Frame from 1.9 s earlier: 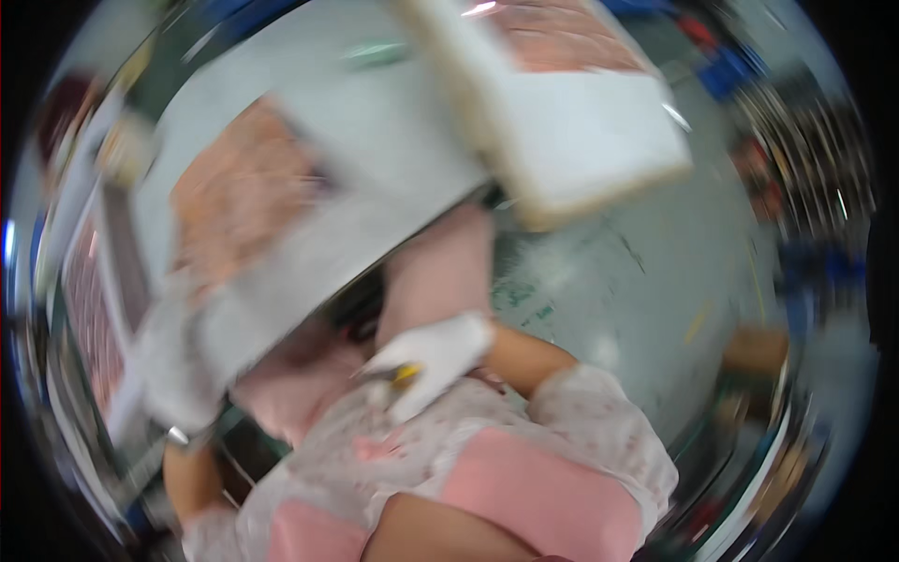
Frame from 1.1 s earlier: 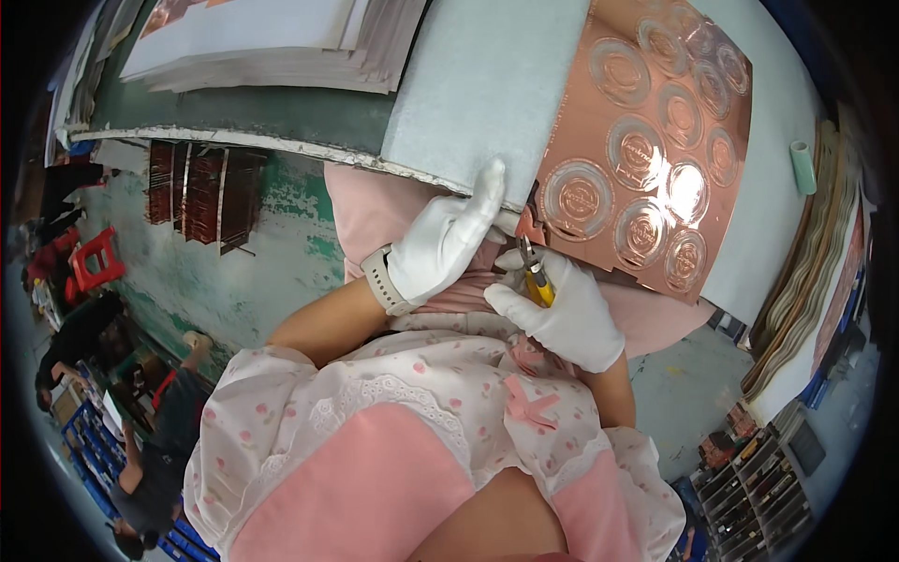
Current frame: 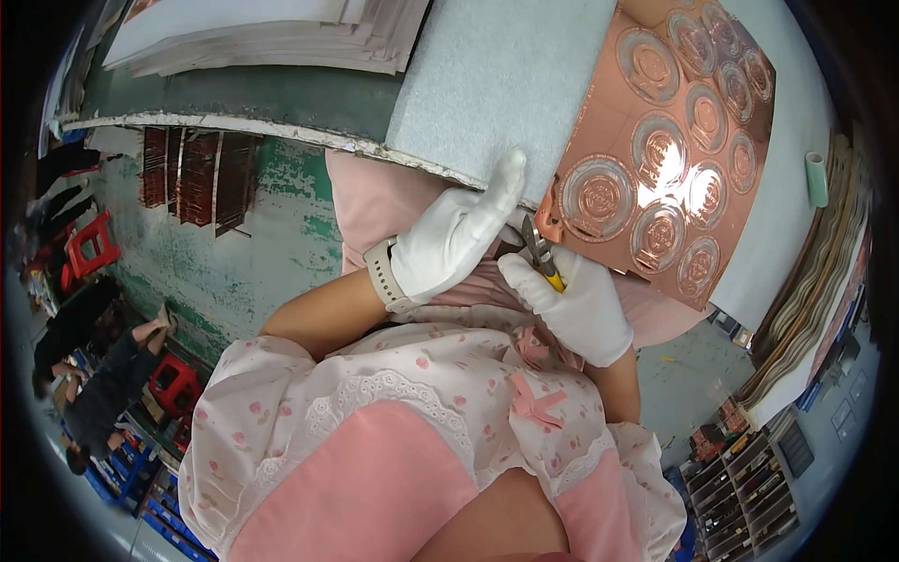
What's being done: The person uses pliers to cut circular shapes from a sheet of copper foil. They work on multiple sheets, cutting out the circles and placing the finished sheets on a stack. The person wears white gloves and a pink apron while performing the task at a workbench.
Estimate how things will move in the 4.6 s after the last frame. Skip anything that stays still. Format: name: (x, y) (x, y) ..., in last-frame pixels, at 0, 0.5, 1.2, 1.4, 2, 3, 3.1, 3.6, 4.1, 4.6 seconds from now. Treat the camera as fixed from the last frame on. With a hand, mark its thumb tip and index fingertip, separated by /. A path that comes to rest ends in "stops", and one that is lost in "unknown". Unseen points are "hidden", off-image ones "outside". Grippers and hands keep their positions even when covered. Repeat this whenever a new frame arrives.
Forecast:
copper foil sheet with circular patterns: (683, 138) (683, 138) (683, 138) (683, 138) (683, 138) (683, 138) (683, 138) (646, 115) (579, 85) (573, 90)
yellow-handled pliers: (545, 259) (538, 253) (534, 245) (536, 262) (537, 251) (538, 248) (532, 250) (583, 317) (662, 321) (671, 338)
left hand: (507, 185)/(523, 165) (569, 274)/(575, 275) (586, 247)/(586, 256) (578, 250)/(579, 257) (588, 249)/(570, 273) (583, 305)/(603, 260) (578, 308)/(599, 261) (540, 217)/(545, 231) (452, 195)/(472, 168) (640, 308)/(617, 318)
right hand: (513, 271)/(526, 278) (510, 267)/(514, 253) (514, 277)/(518, 283) (508, 291)/(505, 284) (505, 279)/(521, 269) (516, 273)/(521, 260) (510, 275)/(515, 258) (551, 307)/(548, 303) (664, 306)/(644, 298) (668, 299)/(657, 311)

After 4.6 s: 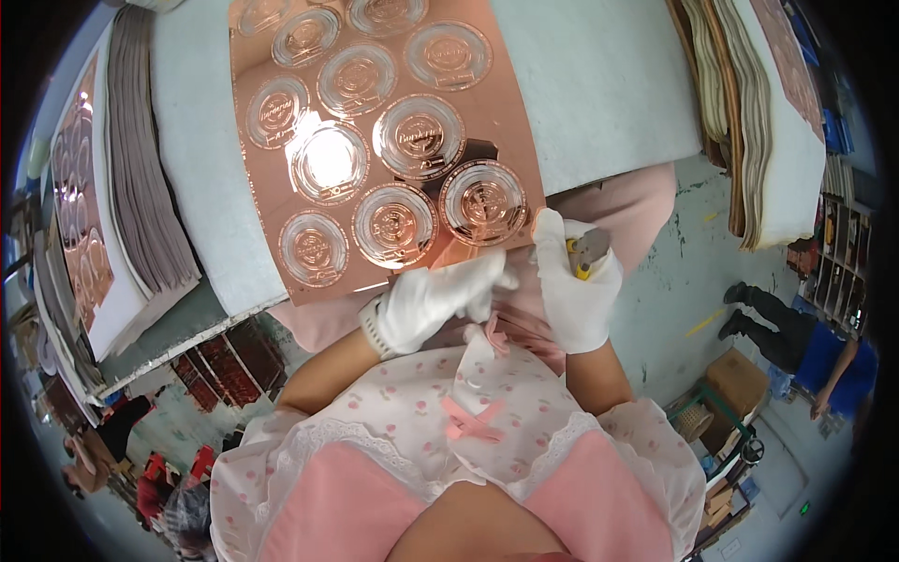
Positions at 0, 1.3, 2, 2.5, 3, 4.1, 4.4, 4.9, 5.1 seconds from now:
copper foil sheet with circular patterns: (368, 119) (382, 103) (378, 109) (376, 108) (375, 105) (358, 114) stops
yellow-handled pliers: (583, 254) (555, 273) (560, 265) (561, 267) (561, 260) (573, 268) (555, 272) (546, 275) (547, 273)
left hand: (494, 269)/(500, 287) (510, 219)/(534, 272) (506, 213)/(539, 277) (508, 216)/(534, 274) (509, 214)/(532, 270) (472, 229)/(490, 275) (467, 235)/(488, 264) (469, 233)/(488, 249) (466, 234)/(489, 254)
right hand: (542, 223)/(544, 243) (515, 279)/(515, 273) (528, 267)/(522, 267) (529, 274)/(528, 276) (530, 260)/(519, 266) (537, 276)/(549, 294) (515, 298)/(531, 302) (511, 280)/(525, 303) (512, 278)/(529, 307)

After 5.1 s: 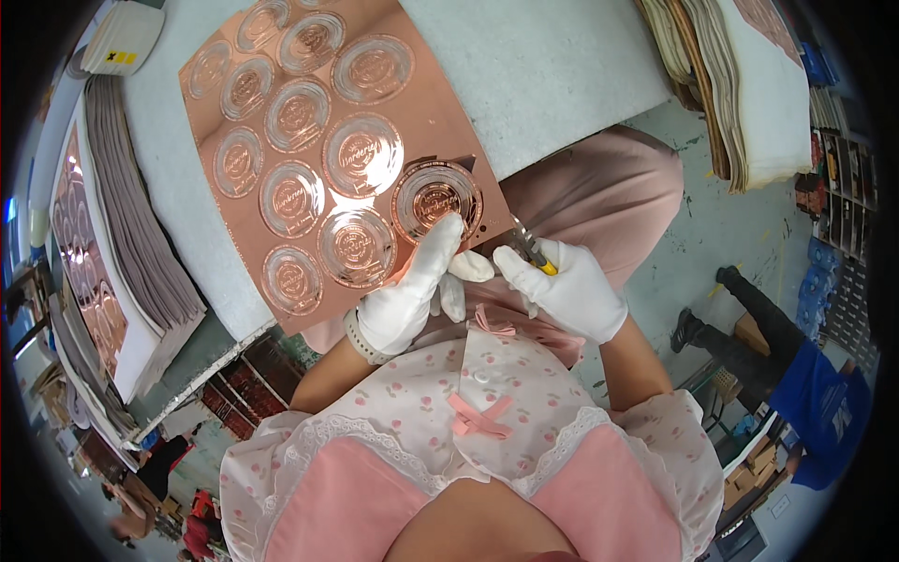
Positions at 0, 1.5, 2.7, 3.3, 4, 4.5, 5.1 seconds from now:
copper foil sheet with circular patterns: (310, 136) (305, 142) (301, 159) (306, 154) (308, 155) (313, 152) (313, 164)
yellow-handled pliers: (535, 253) (514, 270) (583, 208) (517, 276) (536, 269) (536, 263) (545, 290)
left hand: (441, 228)/(470, 244) (438, 233)/(464, 296) (431, 252)/(458, 313) (450, 236)/(473, 284) (447, 239)/(472, 296) (476, 225)/(493, 271) (465, 242)/(485, 311)
right hand: (498, 264)/(524, 291) (490, 261)/(498, 257) (551, 186)/(545, 203) (483, 288)/(490, 295) (508, 280)/(523, 291) (511, 280)/(521, 287) (521, 334)/(537, 318)

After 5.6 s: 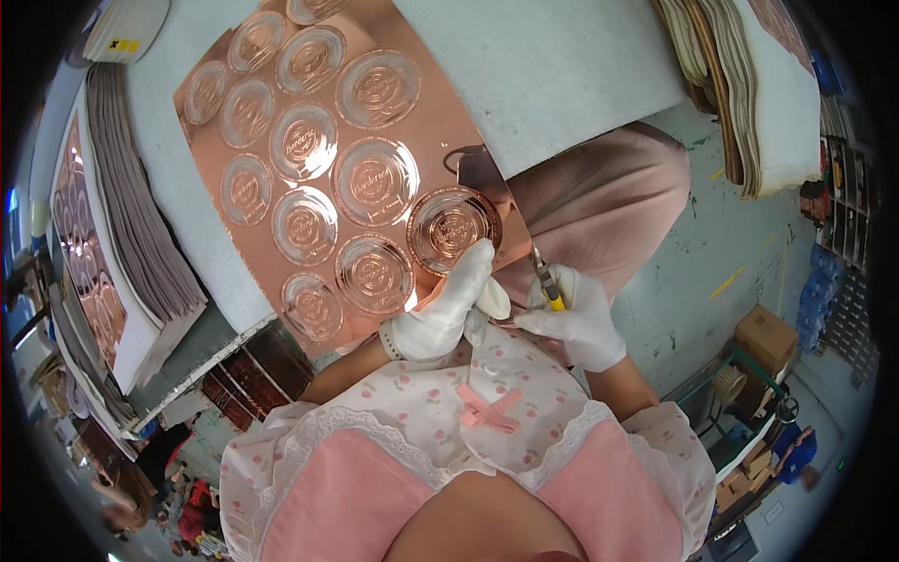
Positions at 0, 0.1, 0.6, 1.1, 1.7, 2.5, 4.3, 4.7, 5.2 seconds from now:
copper foil sheet with circular patterns: (316, 162) (315, 164) (314, 168) (322, 149) (320, 167) (313, 163) (285, 177) (271, 175) (313, 178)
yellow-handled pliers: (549, 287) (548, 286) (530, 281) (545, 281) (531, 272) (534, 268) (510, 267) (577, 246) (556, 233)
left hand: (474, 246)/(492, 287) (477, 244)/(496, 291) (481, 235)/(499, 298) (474, 238)/(489, 296) (489, 235)/(503, 295) (457, 225)/(500, 290) (428, 237)/(474, 267) (399, 234)/(447, 276) (443, 251)/(469, 288)
right hand: (520, 321)/(539, 307) (517, 317)/(536, 306) (506, 312)/(489, 294) (522, 318)/(536, 306) (508, 293)/(486, 286) (514, 277)/(509, 273) (482, 297)/(481, 284) (553, 260)/(549, 254) (510, 231)/(520, 246)

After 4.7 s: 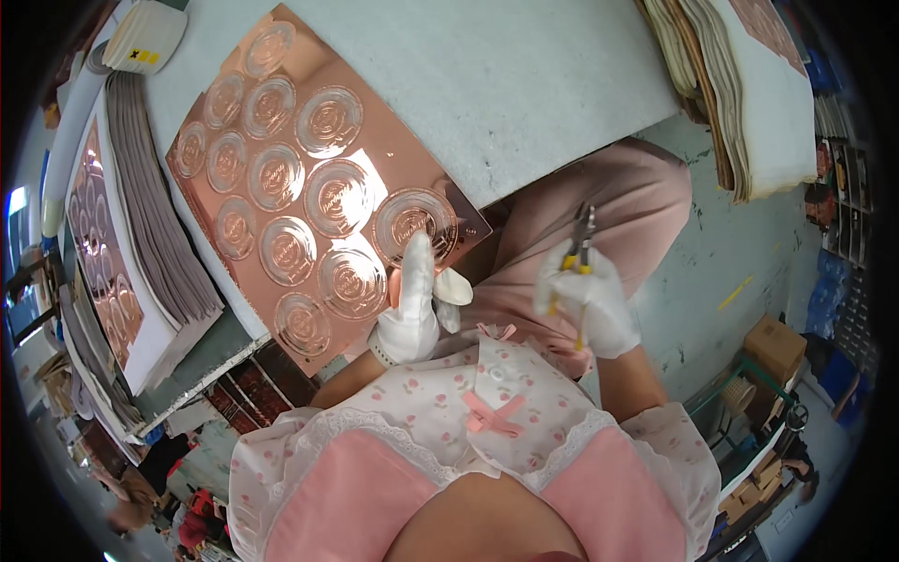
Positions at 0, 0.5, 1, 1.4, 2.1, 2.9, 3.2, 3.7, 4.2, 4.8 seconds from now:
copper foil sheet with circular patterns: (287, 191) (326, 195) (345, 184) (347, 183) (348, 154) (257, 75) (362, 123) stops
yellow-handled pliers: (577, 257) (557, 245) (555, 244) (549, 260) (607, 230) (573, 212) (517, 266) (535, 301) (494, 309) (464, 318)
left hand: (410, 247)/(454, 287) (450, 263)/(476, 299) (457, 257)/(485, 304) (470, 259)/(492, 301) (335, 323)/(339, 309) (191, 42)/(212, 26) (137, 84)/(165, 74) (344, 316)/(388, 304) (413, 311)/(427, 312) (372, 306)/(390, 283)
right hand: (555, 270)/(552, 265) (513, 244)/(523, 258) (513, 250)/(520, 260) (521, 251)/(543, 266) (600, 215)/(578, 209) (558, 199)/(529, 170) (502, 259)/(485, 232) (503, 315)/(497, 323) (463, 338)/(481, 316) (441, 356)/(452, 316)

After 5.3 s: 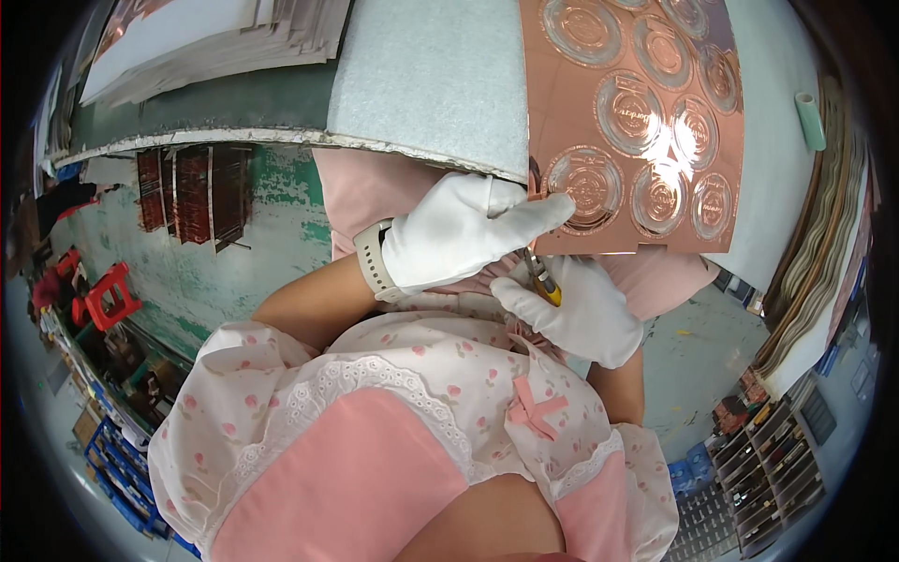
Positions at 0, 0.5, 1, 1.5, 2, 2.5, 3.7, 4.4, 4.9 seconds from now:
left hand: (558, 214)/(536, 245) (552, 220)/(558, 221) (547, 225)/(564, 215) (548, 222)/(558, 224) (555, 219)/(561, 226) (554, 218)/(551, 236) (557, 211)/(547, 235) (563, 209)/(533, 245) (565, 208)/(525, 243)
right hand: (504, 295)/(524, 267) (509, 283)/(534, 274) (512, 273)/(536, 283) (515, 280)/(545, 295) (517, 279)/(545, 296) (518, 278)/(543, 293) (501, 270)/(519, 283) (510, 280)/(536, 295) (512, 278)/(544, 305)

